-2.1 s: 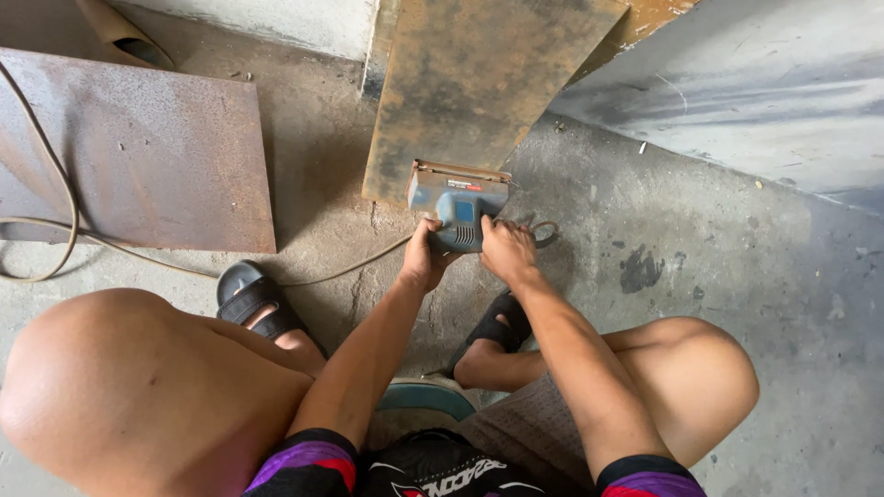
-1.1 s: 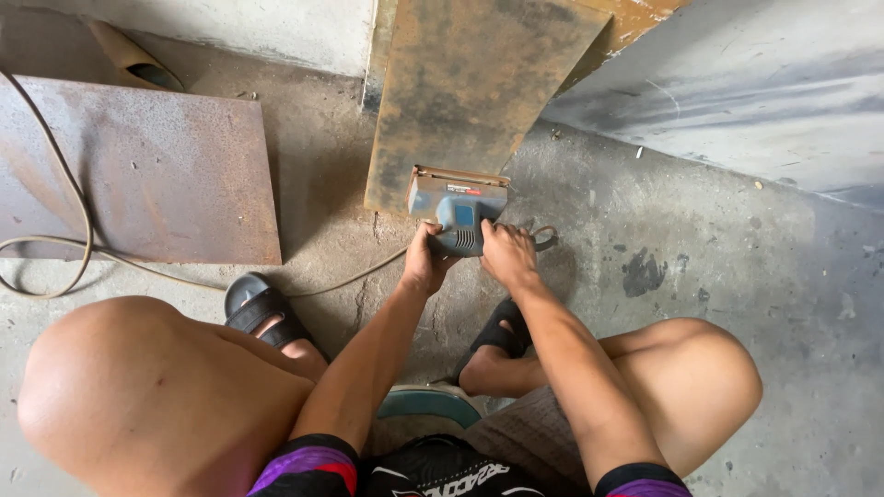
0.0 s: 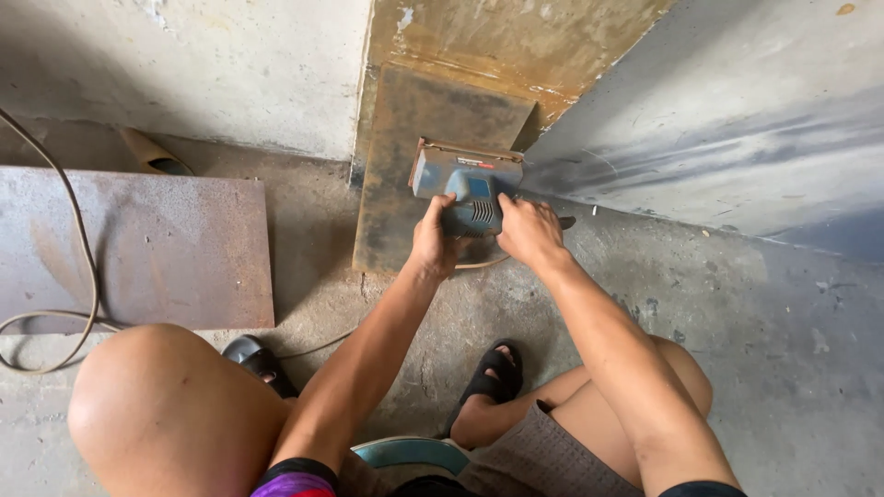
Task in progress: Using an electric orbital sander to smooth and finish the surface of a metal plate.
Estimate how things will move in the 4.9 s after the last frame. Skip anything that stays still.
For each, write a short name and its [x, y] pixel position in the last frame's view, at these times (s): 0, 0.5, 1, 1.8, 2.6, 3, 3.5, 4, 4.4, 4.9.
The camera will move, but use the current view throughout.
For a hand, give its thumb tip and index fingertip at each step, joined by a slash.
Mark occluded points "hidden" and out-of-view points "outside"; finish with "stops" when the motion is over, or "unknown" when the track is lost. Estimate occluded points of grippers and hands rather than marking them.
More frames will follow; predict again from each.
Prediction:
blue-grey corded orbital sander: [468, 185] [485, 149] [463, 188] [445, 247] [434, 264] [449, 229] [475, 156] [429, 143] [478, 144] [465, 140]
left hand: [455, 193]/[456, 203] [476, 143]/[475, 161] [452, 191]/[450, 206] [437, 253]/[441, 259] [423, 270]/[429, 274] [436, 234]/[442, 241] [460, 149]/[458, 166] [420, 135]/[406, 167] [484, 133]/[463, 161] [460, 128]/[445, 154]
right hand: [508, 227]/[502, 199] [526, 200]/[521, 166] [498, 236]/[497, 205] [472, 289]/[470, 265] [461, 303]/[459, 280] [478, 273]/[477, 247] [510, 208]/[507, 170] [461, 193]/[453, 166] [509, 199]/[505, 167] [507, 183]/[498, 162]

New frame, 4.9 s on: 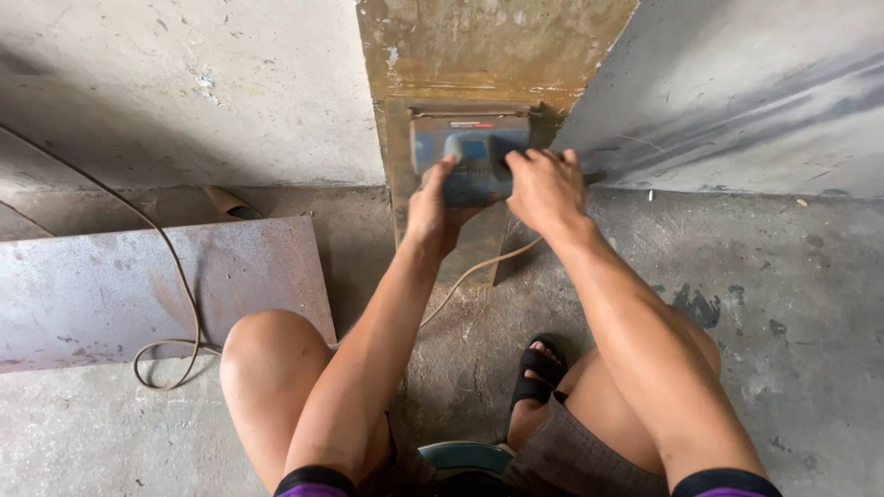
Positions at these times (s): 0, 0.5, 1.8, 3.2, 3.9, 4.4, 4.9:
blue-grey corded orbital sander: [470, 153] [433, 149] [493, 162] [435, 184] [432, 189] [482, 188] [442, 192]
left hand: [452, 146]/[453, 169] [397, 144]/[404, 167] [471, 151]/[466, 173] [390, 174]/[409, 205] [392, 184]/[404, 210] [470, 184]/[464, 201] [394, 176]/[406, 198]
right hand: [522, 186]/[511, 167] [479, 190]/[468, 162] [536, 214]/[534, 187] [474, 225]/[470, 198] [471, 228]/[466, 205] [526, 233]/[524, 223] [482, 230]/[478, 208]

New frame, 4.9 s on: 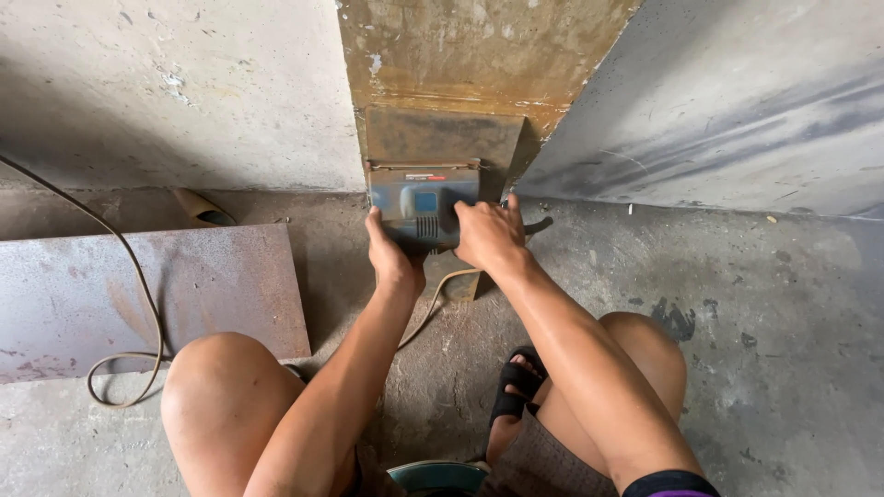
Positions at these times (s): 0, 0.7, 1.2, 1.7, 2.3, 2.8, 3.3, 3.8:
blue-grey corded orbital sander: [425, 204] [415, 212] [465, 215] [426, 225] [419, 230] [463, 233] [423, 233] [440, 254]
left hand: [376, 187]/[388, 209] [366, 209]/[380, 231] [433, 208]/[439, 223] [396, 216]/[397, 237] [392, 230]/[384, 243] [451, 234]/[441, 240] [388, 238]/[394, 248] [422, 252]/[417, 266]
right hand: [465, 244]/[462, 220] [449, 250]/[450, 224] [505, 256]/[499, 240] [468, 263]/[464, 248] [451, 269]/[451, 254] [499, 272]/[501, 270] [462, 272]/[457, 251] [476, 278]/[474, 272]

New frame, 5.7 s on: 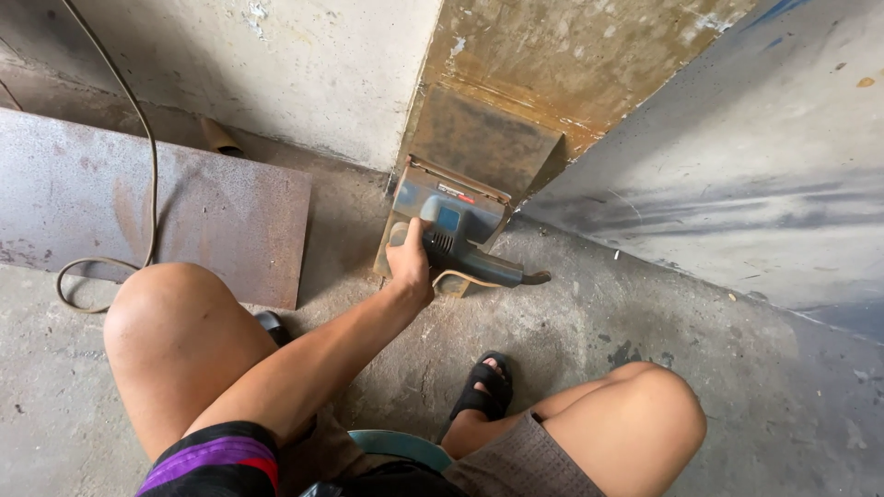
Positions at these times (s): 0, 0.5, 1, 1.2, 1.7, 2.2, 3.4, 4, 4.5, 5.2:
blue-grey corded orbital sander: [450, 220] [459, 221] [457, 220] [456, 220] [454, 204] [432, 210] [448, 206] [438, 231] [444, 217] [429, 234]
left hand: [433, 215]/[416, 232] [445, 220]/[426, 238] [440, 221]/[425, 236] [445, 215]/[418, 235] [444, 203]/[420, 222] [421, 206]/[403, 229] [438, 204]/[408, 231] [430, 218]/[407, 247] [440, 214]/[405, 243] [424, 226]/[401, 252]

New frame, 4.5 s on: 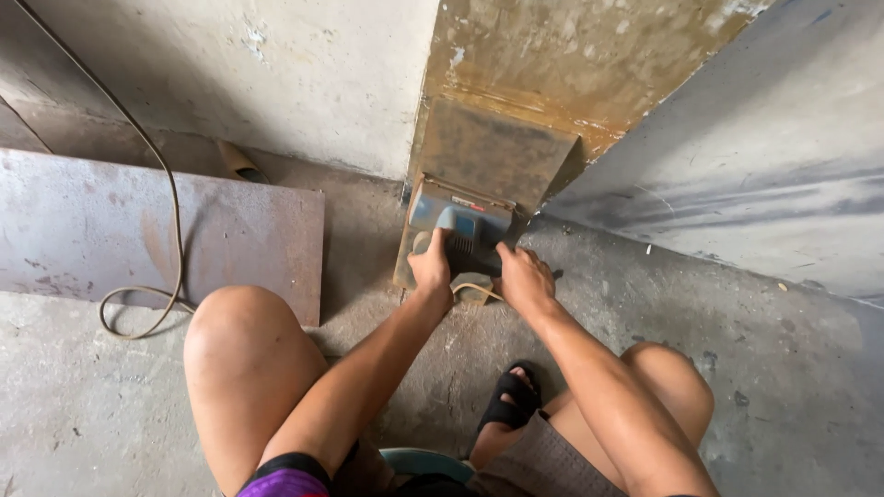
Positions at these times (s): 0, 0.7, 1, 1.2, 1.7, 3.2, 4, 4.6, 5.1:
blue-grey corded orbital sander: [463, 224] [449, 241] [450, 255] [444, 262] [448, 271] [445, 267] [445, 264] stops
left hand: [455, 225]/[423, 254] [441, 236]/[421, 262] [438, 253]/[417, 280] [429, 263]/[404, 289] [432, 275]/[413, 298] [433, 271]/[415, 293] [433, 268]/[414, 289] [435, 261]/[410, 284] [435, 257]/[409, 282]
right hand: [496, 281]/[498, 255] [490, 285]/[489, 268] [486, 299]/[486, 282] [479, 309]/[477, 291] [479, 315]/[481, 300] [478, 308]/[481, 295] [480, 303]/[481, 292] stops

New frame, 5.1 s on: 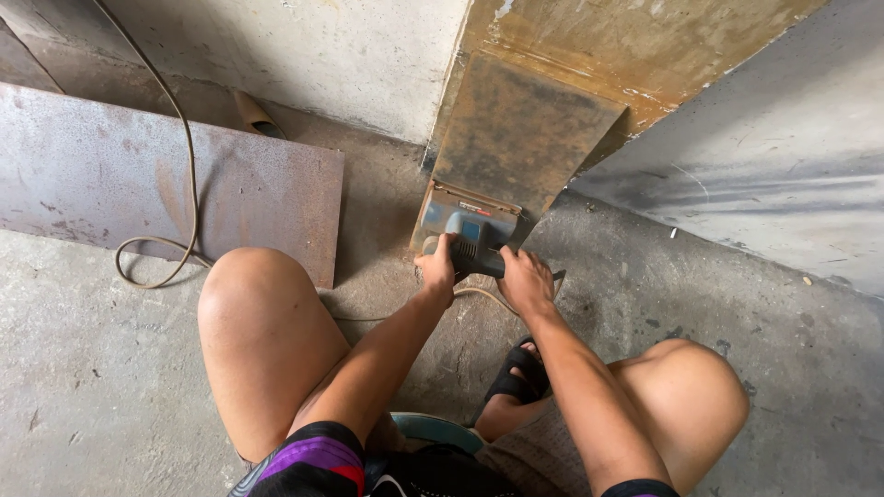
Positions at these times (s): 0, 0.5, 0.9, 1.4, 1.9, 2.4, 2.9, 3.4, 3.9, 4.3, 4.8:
blue-grey corded orbital sander: [470, 229] [471, 227] [471, 226] [476, 224] [478, 224] [485, 224] [491, 220] [497, 210] [502, 200] [515, 173] [537, 139]
left hand: [460, 227]/[430, 250] [463, 226]/[432, 247] [463, 226]/[432, 248] [465, 225]/[437, 246] [467, 226]/[438, 246] [474, 228]/[445, 247] [478, 222]/[448, 240] [487, 216]/[457, 232] [493, 207]/[462, 220] [510, 184]/[477, 194] [536, 144]/[498, 154]
right hand: [501, 273]/[504, 265] [502, 272]/[506, 262] [503, 270]/[506, 260] [508, 270]/[510, 259] [511, 268]/[513, 257] [519, 269]/[520, 258] [524, 262]/[527, 251] [529, 258]/[536, 249] [535, 252]/[541, 239] [546, 235]/[554, 221] [568, 203]/[580, 194]

